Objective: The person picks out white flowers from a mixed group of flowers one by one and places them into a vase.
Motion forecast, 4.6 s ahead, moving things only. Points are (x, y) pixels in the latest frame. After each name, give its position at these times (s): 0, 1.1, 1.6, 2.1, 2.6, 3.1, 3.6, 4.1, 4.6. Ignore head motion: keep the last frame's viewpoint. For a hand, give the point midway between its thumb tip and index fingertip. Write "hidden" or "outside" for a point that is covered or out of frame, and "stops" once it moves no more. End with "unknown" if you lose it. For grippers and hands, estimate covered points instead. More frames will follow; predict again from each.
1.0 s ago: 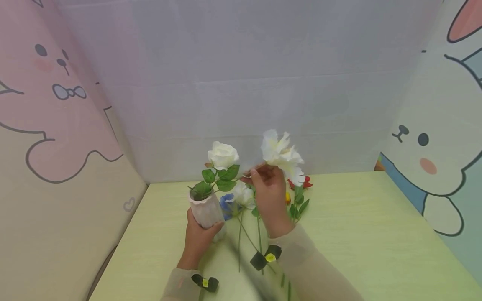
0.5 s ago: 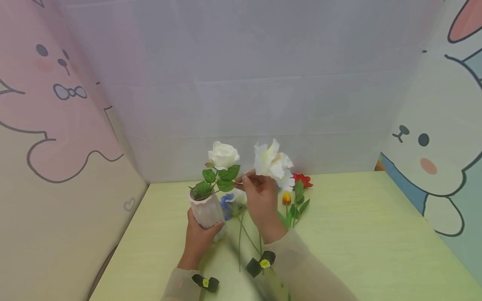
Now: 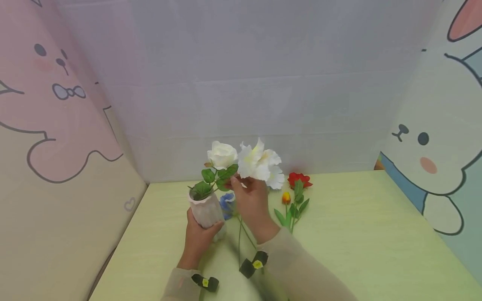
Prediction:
white iris with yellow center: (252, 168) (233, 172) (224, 174) (212, 170) (196, 171) (180, 177) (178, 183) (179, 188) (179, 189)
right hand: (230, 179) (214, 188) (211, 186) (210, 187) (200, 185) (194, 192) (194, 198) (194, 202) (208, 193)

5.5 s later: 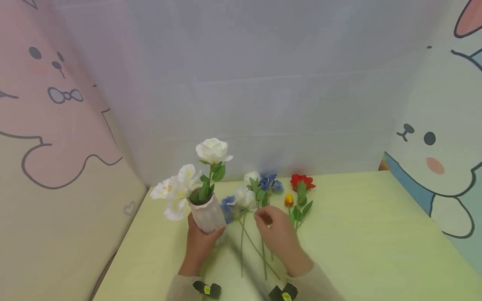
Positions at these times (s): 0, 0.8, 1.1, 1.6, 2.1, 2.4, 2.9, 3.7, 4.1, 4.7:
right hand: (254, 217) (261, 216) (260, 220) (258, 224) (259, 223) (258, 223) (258, 224) (256, 226) (257, 220) (259, 216)

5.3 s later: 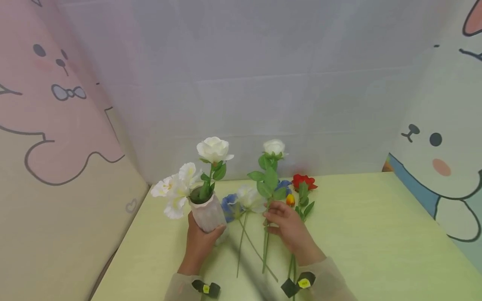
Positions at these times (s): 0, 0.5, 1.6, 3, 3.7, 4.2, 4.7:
white rose with long leafy stem: (270, 190) (271, 186) (278, 180) (267, 176) (267, 172) (281, 174) (289, 169)
right hand: (264, 211) (265, 211) (267, 208) (254, 206) (250, 199) (252, 197) (259, 184)

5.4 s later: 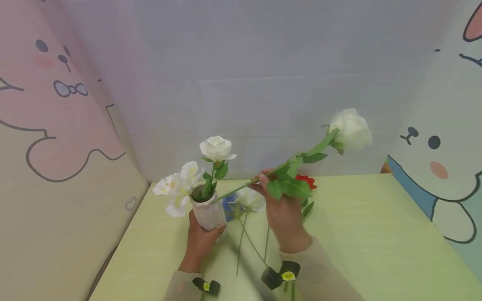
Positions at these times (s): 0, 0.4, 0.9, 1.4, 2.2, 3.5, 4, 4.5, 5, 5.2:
white rose with long leafy stem: (294, 163) (291, 165) (269, 147) (251, 147) (235, 137) (225, 145) (230, 155) (225, 162) (221, 168) (218, 166)
right hand: (261, 176) (254, 176) (238, 167) (228, 169) (220, 163) (214, 170) (215, 177) (212, 180) (211, 187) (212, 191)

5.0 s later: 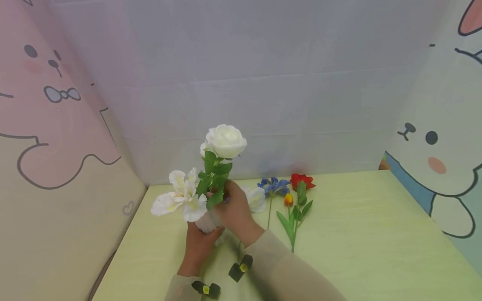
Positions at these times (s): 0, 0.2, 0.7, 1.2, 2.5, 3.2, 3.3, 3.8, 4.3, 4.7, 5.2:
white rose with long leafy stem: (218, 170) (215, 168) (217, 170) (218, 170) (202, 167) (211, 166) stops
right hand: (209, 190) (209, 193) (210, 183) (213, 181) (201, 179) (212, 181) (216, 182) (237, 187) (247, 204) (241, 218) (237, 230)

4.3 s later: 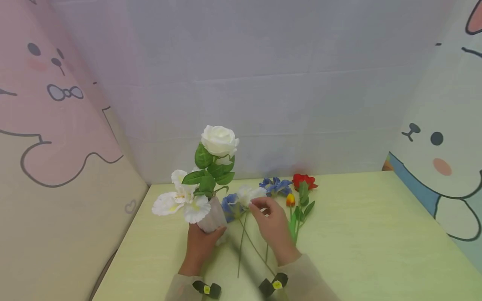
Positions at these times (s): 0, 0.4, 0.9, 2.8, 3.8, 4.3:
right hand: (249, 204) (242, 218) (238, 230) (233, 224) (241, 219) (242, 216)

